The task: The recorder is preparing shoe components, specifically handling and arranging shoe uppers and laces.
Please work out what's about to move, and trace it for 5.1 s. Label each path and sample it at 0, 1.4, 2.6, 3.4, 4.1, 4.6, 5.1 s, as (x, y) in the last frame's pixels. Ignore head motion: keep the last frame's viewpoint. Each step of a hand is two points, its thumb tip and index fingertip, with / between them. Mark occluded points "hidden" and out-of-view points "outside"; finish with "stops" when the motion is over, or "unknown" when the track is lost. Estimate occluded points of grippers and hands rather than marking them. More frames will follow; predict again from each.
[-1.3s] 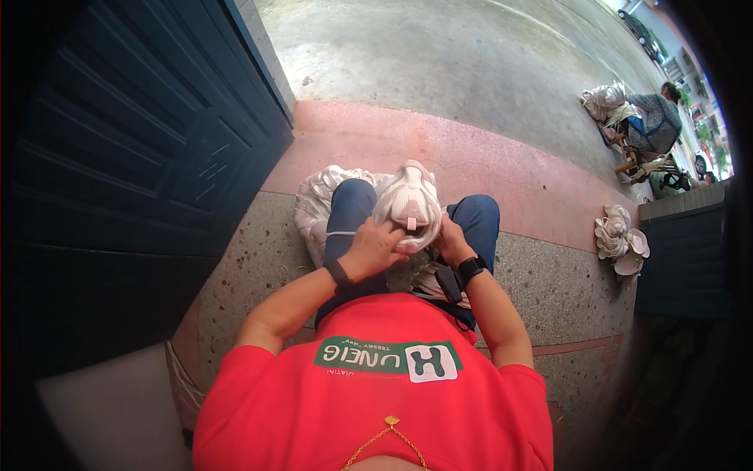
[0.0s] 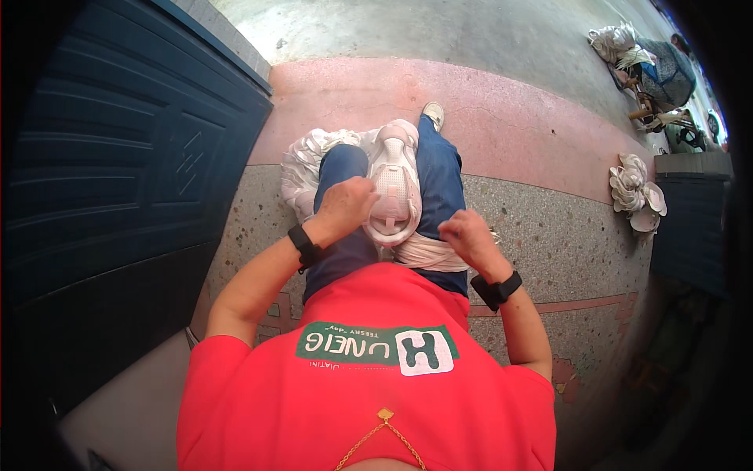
flat white shoelace: hidden (423, 178) (422, 167) (411, 157) (411, 159) (402, 155) (403, 160)
left hand: (377, 197)/(370, 193) (420, 184)/(417, 182) (395, 171)/(385, 166) (396, 168)/(388, 166) (395, 167)/(387, 165) (394, 169)/(386, 163) (389, 164)/(399, 152)
right hand: (445, 234)/(444, 231) (407, 219)/(409, 213) (414, 174)/(413, 172) (409, 171)/(411, 171) (413, 170)/(415, 172) (409, 167)/(406, 166) (406, 169)/(411, 156)

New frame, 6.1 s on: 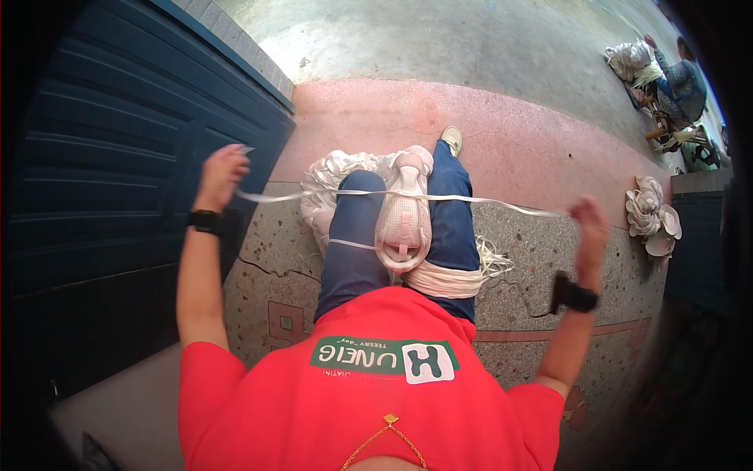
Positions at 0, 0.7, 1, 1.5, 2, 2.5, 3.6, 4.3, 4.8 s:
flat white shoelace: (406, 194) (406, 194) (406, 194) (407, 195) (408, 200) (403, 195) (422, 197) (411, 201) (413, 200)
left hand: (239, 157)/(241, 150) (384, 194)/(383, 194) (384, 195)/(385, 193) (396, 204)/(389, 200) (391, 205)/(393, 203) (390, 205)/(394, 199) (413, 223)/(414, 219) (412, 216)/(414, 209) (395, 181)/(384, 192)
right hand: (593, 215)/(591, 207) (428, 203)/(429, 203) (425, 203)/(425, 205) (419, 212)/(429, 208) (425, 209)/(423, 204) (397, 229)/(394, 224) (437, 211)/(433, 214) (425, 206)/(416, 203) (493, 169)/(475, 169)

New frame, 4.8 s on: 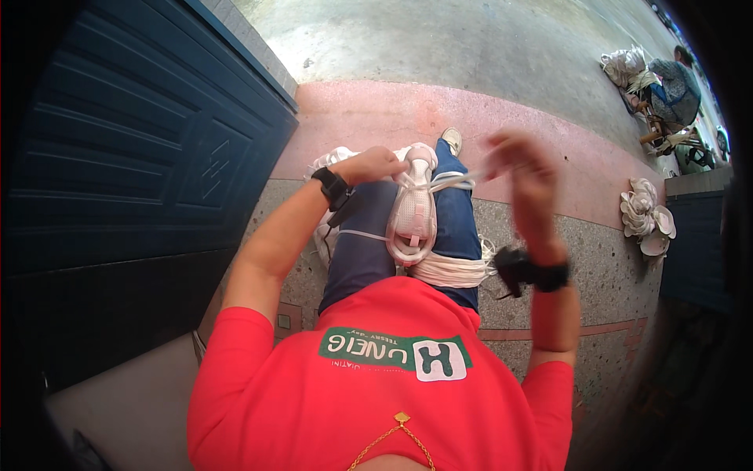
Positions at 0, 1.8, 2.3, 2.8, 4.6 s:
flat white shoelace: (428, 185) hidden (468, 213) (451, 214) (439, 193)
left hand: (407, 172)/(395, 183) (421, 161)/(423, 161) (411, 182)/(413, 180) (425, 194)/(420, 193) (166, 97)/(179, 98)

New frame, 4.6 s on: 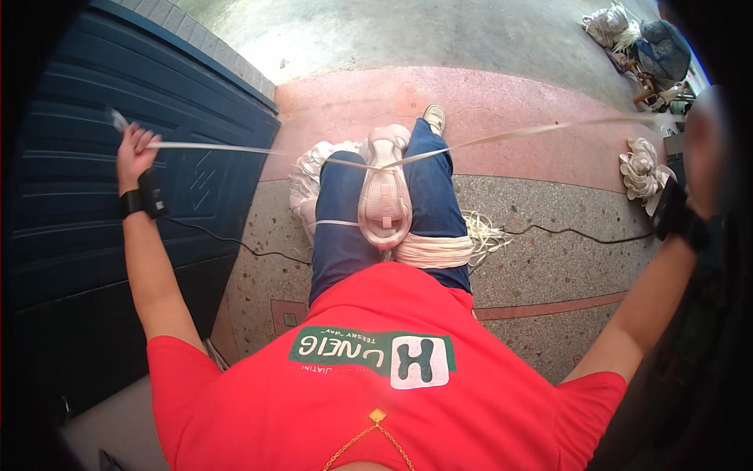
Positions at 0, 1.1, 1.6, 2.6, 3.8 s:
flat white shoelace: (387, 167) (383, 174) (385, 172) (391, 171) (401, 173)
left hand: (137, 122)/(148, 120) (359, 178)/(359, 182) (368, 177)/(366, 178) (380, 169)/(374, 171) (376, 168)/(380, 161)
right hand: (706, 112)/(700, 102) (404, 182)/(404, 183) (403, 181)/(410, 180) (406, 185)/(405, 182) (669, 124)/(660, 116)

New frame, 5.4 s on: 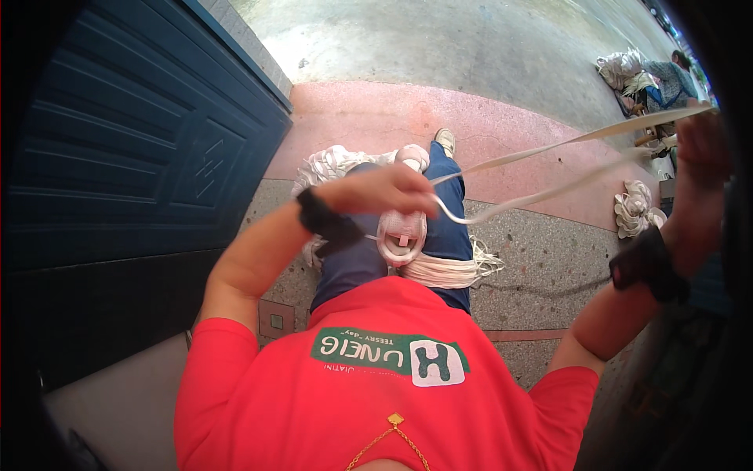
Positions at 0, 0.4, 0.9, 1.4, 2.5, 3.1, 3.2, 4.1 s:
flat white shoelace: (444, 194) (411, 190) (406, 195) (406, 193) (410, 192) (412, 192) (413, 192) (417, 188)
left hand: (426, 214)/(429, 213) (199, 107)/(212, 115) (385, 202)/(385, 207) (381, 197)/(378, 200) (389, 208)/(391, 208) (404, 199)/(402, 195) (404, 208)/(400, 206) (401, 207)/(408, 196)

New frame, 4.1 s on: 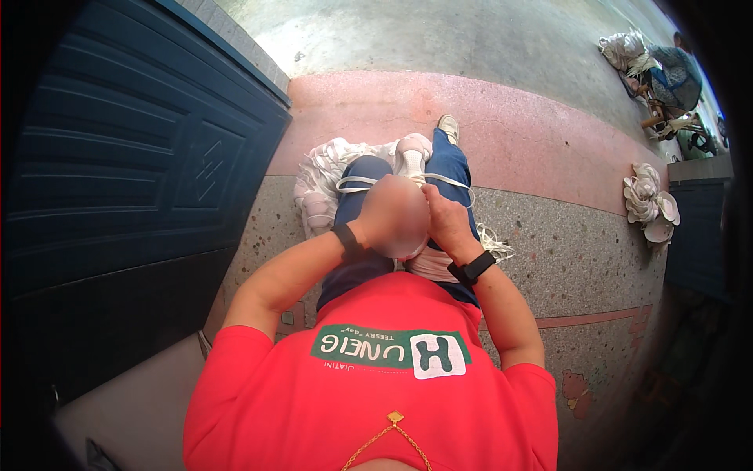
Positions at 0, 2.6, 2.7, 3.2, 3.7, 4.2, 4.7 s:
flat white shoelace: (418, 179) (415, 178) (414, 179) (412, 181) (405, 193) (407, 190) (411, 195)
left hand: (403, 200)/(409, 189) (416, 166)/(414, 171) (415, 166)/(416, 163) (398, 197)/(404, 170) (310, 213)/(314, 209) (388, 178)/(375, 188) (390, 181)/(390, 184)
right hand: (427, 208)/(425, 190) (423, 201)/(424, 202) (421, 199)/(420, 197) (418, 200)/(418, 197) (438, 184)/(430, 184) (484, 196)/(474, 194) (609, 249)/(607, 247)

